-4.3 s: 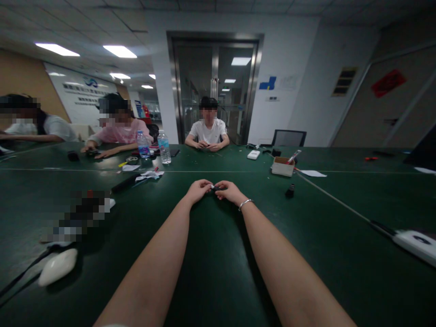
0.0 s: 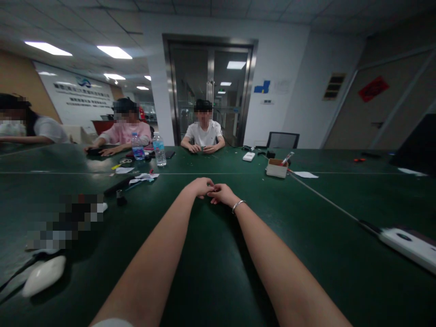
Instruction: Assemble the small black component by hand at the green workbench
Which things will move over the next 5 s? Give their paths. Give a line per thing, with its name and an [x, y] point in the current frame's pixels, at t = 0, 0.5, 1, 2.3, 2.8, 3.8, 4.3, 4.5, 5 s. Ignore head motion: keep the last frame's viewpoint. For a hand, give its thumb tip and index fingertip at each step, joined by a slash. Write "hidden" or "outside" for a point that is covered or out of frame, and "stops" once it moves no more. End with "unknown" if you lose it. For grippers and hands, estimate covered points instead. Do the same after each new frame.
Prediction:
left hand: [217, 190]/[214, 188] [210, 190]/[209, 186] [210, 188]/[208, 188] [207, 182]/[204, 195] [207, 183]/[204, 194] [208, 181]/[206, 193] [207, 182]/[206, 192] [208, 183]/[207, 190] [209, 187]/[208, 184]
right hand: [206, 195]/[209, 191] [211, 190]/[213, 187] [212, 186]/[214, 189] [212, 193]/[213, 186] [213, 189]/[212, 187] stops

